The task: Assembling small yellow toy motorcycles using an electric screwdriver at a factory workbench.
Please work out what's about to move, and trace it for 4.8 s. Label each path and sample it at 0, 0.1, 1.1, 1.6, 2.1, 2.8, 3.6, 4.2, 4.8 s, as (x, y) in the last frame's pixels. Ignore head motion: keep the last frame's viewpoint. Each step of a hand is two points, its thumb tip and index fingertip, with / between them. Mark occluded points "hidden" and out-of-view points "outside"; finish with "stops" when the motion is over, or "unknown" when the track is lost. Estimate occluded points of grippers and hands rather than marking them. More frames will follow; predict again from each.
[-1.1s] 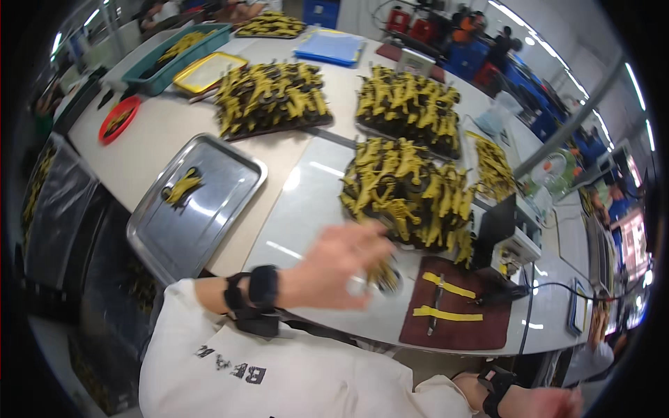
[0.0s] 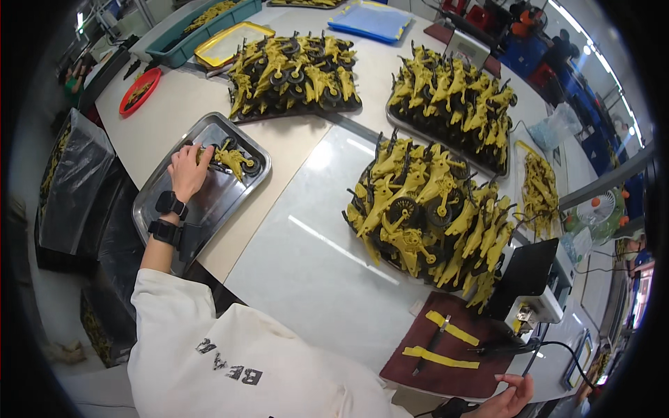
yellow toy motorcycle: (207, 157) (205, 156) (211, 138) stops
yellow toy motorcycle: (432, 185) (432, 185) (432, 185) (428, 180) (428, 363) (436, 345) (445, 335) stops
black electric screwdriver: (507, 349) (507, 349) (507, 349) (507, 349) (504, 349) (519, 380) (525, 370) (523, 367) (486, 311)
left hand: (210, 149)/(199, 141) (210, 149)/(201, 141) (434, 220)/(485, 157) (416, 193)/(474, 164) (413, 376)/(469, 342) (420, 367)/(458, 341) (406, 378)/(452, 357) (411, 373)/(446, 360) (429, 334)/(431, 322)
right hand: (517, 386)/(530, 371) (515, 383)/(528, 368) (512, 374)/(523, 368) (508, 362)/(518, 365) (509, 344)/(525, 352) (505, 379)/(521, 373) (514, 369)/(537, 368) (516, 369)/(536, 368) (457, 334)/(472, 321)

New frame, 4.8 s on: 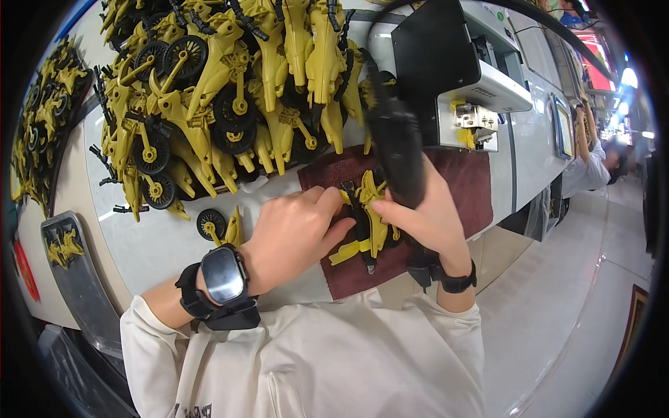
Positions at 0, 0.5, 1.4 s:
black electric screwdriver: (397, 146) (387, 154) (455, 165)
left hand: (342, 225)/(330, 212) (358, 212)/(340, 206) (376, 284)/(399, 243)
right hand: (379, 204)/(391, 166) (374, 199)/(396, 161) (412, 203)/(430, 169)

